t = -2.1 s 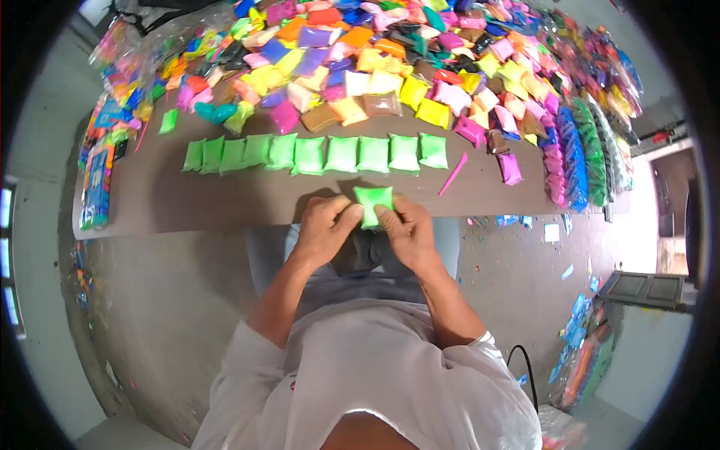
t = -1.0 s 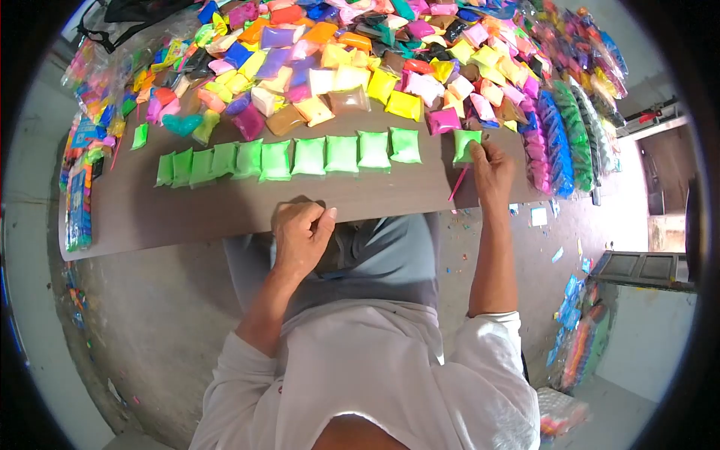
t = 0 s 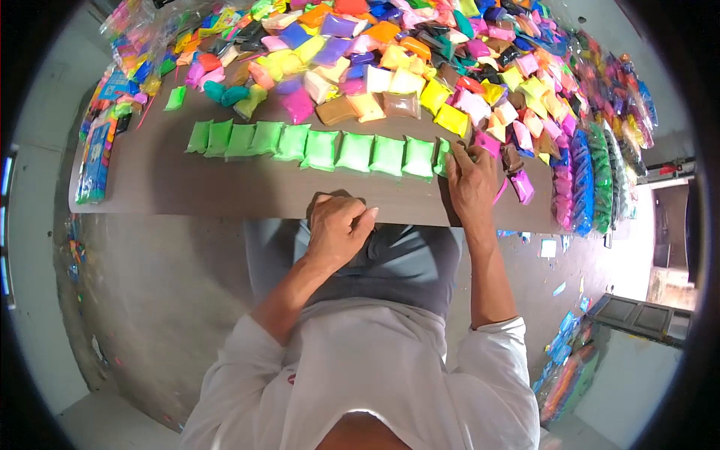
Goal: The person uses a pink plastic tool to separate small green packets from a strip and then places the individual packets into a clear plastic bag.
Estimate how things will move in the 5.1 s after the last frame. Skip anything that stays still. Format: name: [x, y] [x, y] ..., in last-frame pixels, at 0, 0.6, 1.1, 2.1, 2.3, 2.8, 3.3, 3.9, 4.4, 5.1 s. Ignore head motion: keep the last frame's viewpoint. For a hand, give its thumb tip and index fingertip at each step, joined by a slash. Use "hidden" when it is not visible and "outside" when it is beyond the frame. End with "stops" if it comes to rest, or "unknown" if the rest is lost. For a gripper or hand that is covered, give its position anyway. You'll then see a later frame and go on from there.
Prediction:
left hand: [373, 212]/[356, 222] [372, 214]/[356, 222] [369, 219]/[358, 220] [369, 222]/[369, 211] [365, 222]/[365, 209] [381, 209]/[363, 220] stops
right hand: [448, 159]/[458, 144] [393, 165]/[392, 142] [324, 168]/[319, 144] [236, 158]/[221, 132] [237, 165]/[223, 139] [502, 180]/[502, 180] [520, 168]/[518, 168] [515, 169]/[513, 171] [544, 107]/[549, 101] outside

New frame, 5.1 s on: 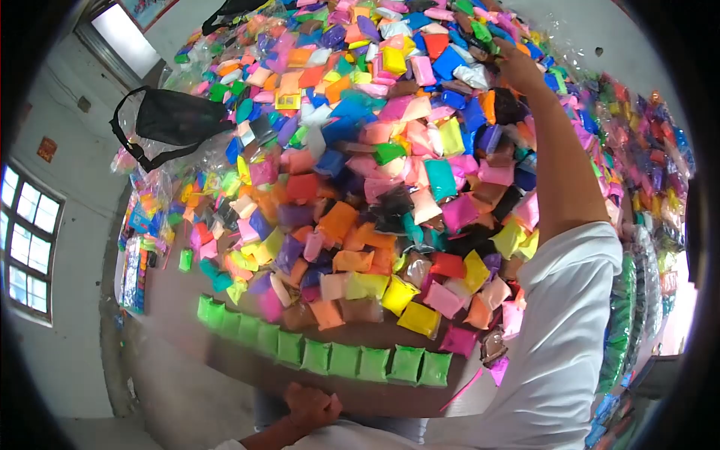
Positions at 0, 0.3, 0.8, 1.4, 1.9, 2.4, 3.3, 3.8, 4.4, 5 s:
small green packet: hidden hidden [538, 241] [335, 441] outside outside outside outside outside outside
left hand: [334, 396]/[321, 409] [333, 395]/[322, 408] [337, 396]/[323, 405] [324, 445]/outside outside outside outside outside outside outside
right hand: [501, 60]/[492, 38] [505, 64]/[505, 45] [527, 265]/[541, 220] outside/[331, 425] outside outside outside outside outside outside

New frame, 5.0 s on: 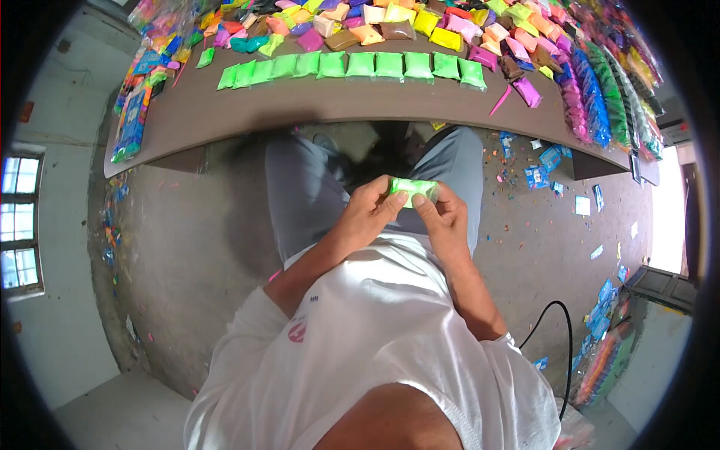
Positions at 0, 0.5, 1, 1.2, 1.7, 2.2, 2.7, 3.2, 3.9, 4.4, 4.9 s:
left hand: [402, 192]/[404, 194] [404, 194]/[404, 196] [407, 199]/[409, 200] [402, 199]/[405, 201] [399, 192]/[396, 199] [400, 192]/[398, 204] [396, 193]/[397, 206] [402, 198]/[393, 210] [393, 184]/[396, 201] stops
right hand: [415, 199]/[412, 190] [414, 196]/[410, 188] [418, 194]/[413, 189] [415, 198]/[409, 190] [405, 203]/[401, 199] [416, 190]/[408, 188] [402, 200]/[395, 198] [417, 190]/[408, 194] [409, 190]/[407, 187] [405, 192]/[409, 184] [407, 192]/[403, 186]

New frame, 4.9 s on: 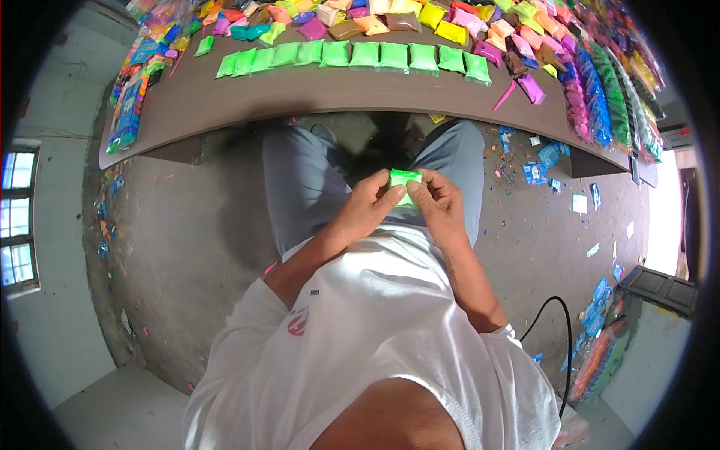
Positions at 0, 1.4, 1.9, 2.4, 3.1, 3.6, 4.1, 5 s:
right hand: [411, 184]/[407, 178] [458, 169]/[445, 170] [409, 190]/[407, 179] [410, 186]/[409, 177] [440, 170]/[428, 172] [445, 174]/[441, 175] [421, 196]/[418, 186] [420, 192]/[417, 178]

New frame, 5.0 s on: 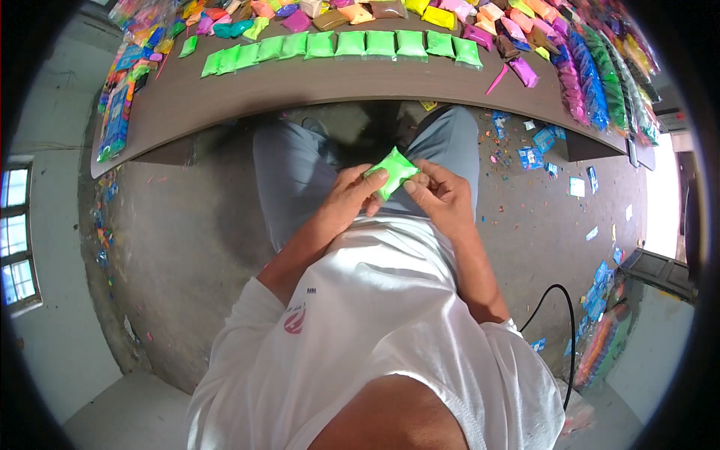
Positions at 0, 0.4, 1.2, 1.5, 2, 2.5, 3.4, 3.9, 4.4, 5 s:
small green packet: [393, 172] [392, 171] [393, 172] [393, 171] [389, 171] [386, 169] [421, 132] [489, 62] [485, 48] hidden
left hand: [385, 174]/[388, 188] [382, 170]/[384, 187] [383, 170]/[387, 187] [384, 170]/[386, 186] [380, 169]/[385, 184] [380, 167]/[385, 181] [408, 156]/[397, 179] [375, 77]/[362, 92] [360, 70]/[348, 78] [360, 73]/[351, 79]
right hand: [413, 181]/[409, 167] [413, 175]/[405, 182] [412, 174]/[405, 181] [409, 174]/[402, 182] [441, 142]/[434, 137] [422, 164]/[417, 163] [428, 131]/[431, 125] [494, 51]/[498, 46] [481, 46]/[484, 33] [462, 49]/[466, 28]

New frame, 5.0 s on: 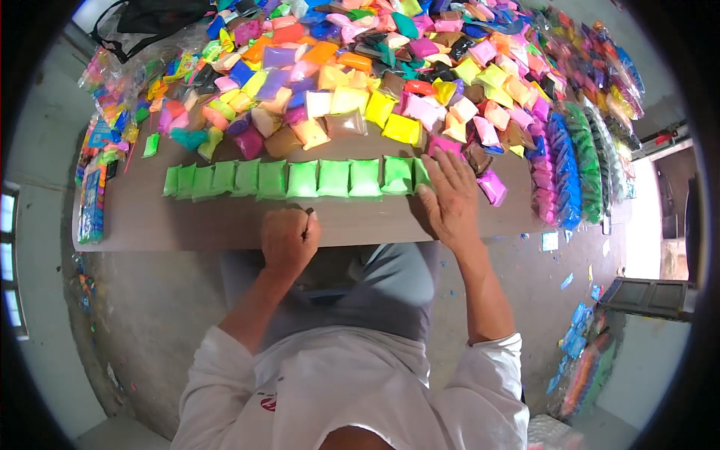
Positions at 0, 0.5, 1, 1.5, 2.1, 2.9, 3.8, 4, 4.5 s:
right hand: [421, 187]/[429, 158] [419, 198]/[430, 166] [391, 186]/[395, 159] [461, 206]/[469, 186] [445, 188]/[452, 173] [405, 188]/[416, 165] [464, 192]/[472, 172] [486, 208]/[488, 197] [398, 226]/[394, 216]

